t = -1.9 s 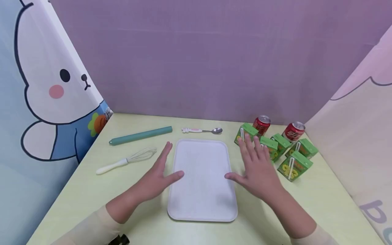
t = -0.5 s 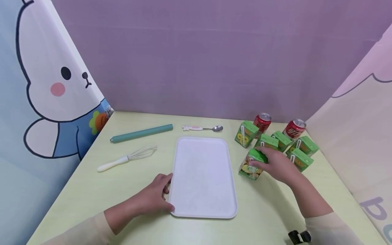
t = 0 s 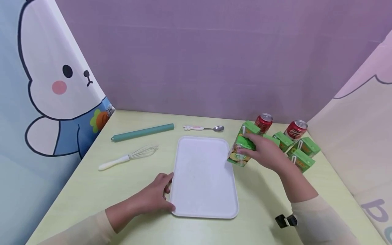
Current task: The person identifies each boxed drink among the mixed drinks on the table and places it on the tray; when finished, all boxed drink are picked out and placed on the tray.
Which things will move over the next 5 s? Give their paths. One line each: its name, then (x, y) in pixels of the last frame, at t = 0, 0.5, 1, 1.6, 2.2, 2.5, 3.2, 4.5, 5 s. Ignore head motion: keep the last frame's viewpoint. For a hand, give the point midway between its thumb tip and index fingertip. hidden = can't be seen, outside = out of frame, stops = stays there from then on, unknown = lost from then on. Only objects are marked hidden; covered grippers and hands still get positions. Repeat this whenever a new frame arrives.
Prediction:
green juice box with picture front: (241, 151) (213, 144) (195, 139) (191, 139) stops
green juice box with straw: (249, 130) (249, 130) (249, 130) (249, 130) (249, 130) (249, 130) (246, 135) (224, 136) (216, 143)
right hand: (239, 143) (209, 137) (190, 133) (185, 132) (186, 131) (203, 119) (243, 121) (221, 131) (212, 138)

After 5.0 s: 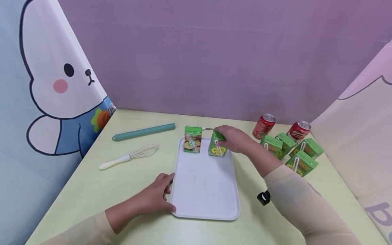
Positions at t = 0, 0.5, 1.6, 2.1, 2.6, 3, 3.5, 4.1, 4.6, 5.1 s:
green juice box with straw: (272, 145) (272, 145) (267, 151) (268, 152) (265, 154) (254, 155) (234, 158) (201, 159) (191, 161) (191, 159)
right hand: (213, 138) (213, 137) (256, 138) (264, 143) (262, 143) (253, 146) (232, 151) (199, 153) (186, 155) (185, 153)

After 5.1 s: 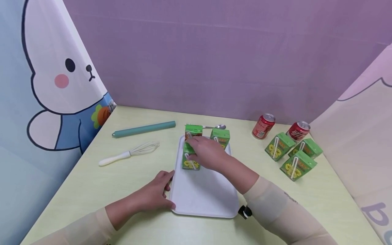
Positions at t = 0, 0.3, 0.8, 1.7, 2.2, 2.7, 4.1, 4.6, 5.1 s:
green juice box with straw: (298, 165) (298, 165) (298, 165) (298, 165) (299, 167) (296, 166) (244, 153) (226, 156) (220, 158)
right hand: (185, 151) (185, 151) (203, 143) (286, 141) (300, 153) (297, 157) (241, 148) (224, 152) (216, 153)

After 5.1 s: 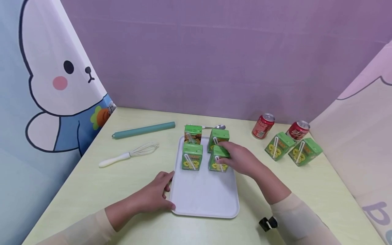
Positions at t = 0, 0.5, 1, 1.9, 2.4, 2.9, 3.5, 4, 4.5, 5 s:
green juice box with straw: (280, 146) (280, 146) (280, 146) (277, 147) (277, 146) (273, 148) (266, 147) (258, 150) (241, 158) (213, 172)
right hand: (215, 154) (214, 154) (227, 144) (277, 132) (278, 139) (274, 143) (266, 141) (257, 146) (237, 153) (209, 167)

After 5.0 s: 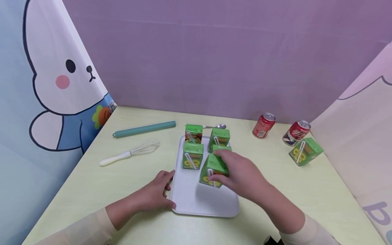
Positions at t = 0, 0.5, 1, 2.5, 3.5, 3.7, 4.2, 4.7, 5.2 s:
green juice box with straw: (214, 171) (196, 178) (191, 180) stops
green juice box with straw: (306, 151) (306, 151) (306, 151) (306, 151) (306, 151) (305, 153) (304, 152) (300, 151) (284, 145)
right hand: (210, 167) (189, 175) (184, 177) (255, 128) (315, 137) (315, 141) (311, 147) (305, 145) (286, 138)

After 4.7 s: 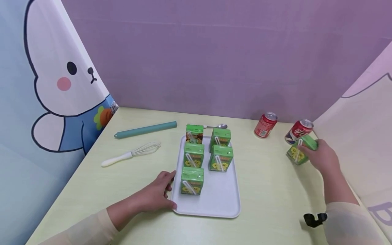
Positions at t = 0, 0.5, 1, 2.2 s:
green juice box with straw: (301, 150) (285, 143) (262, 149) hidden
right hand: (308, 145) (288, 137) (263, 145) unknown

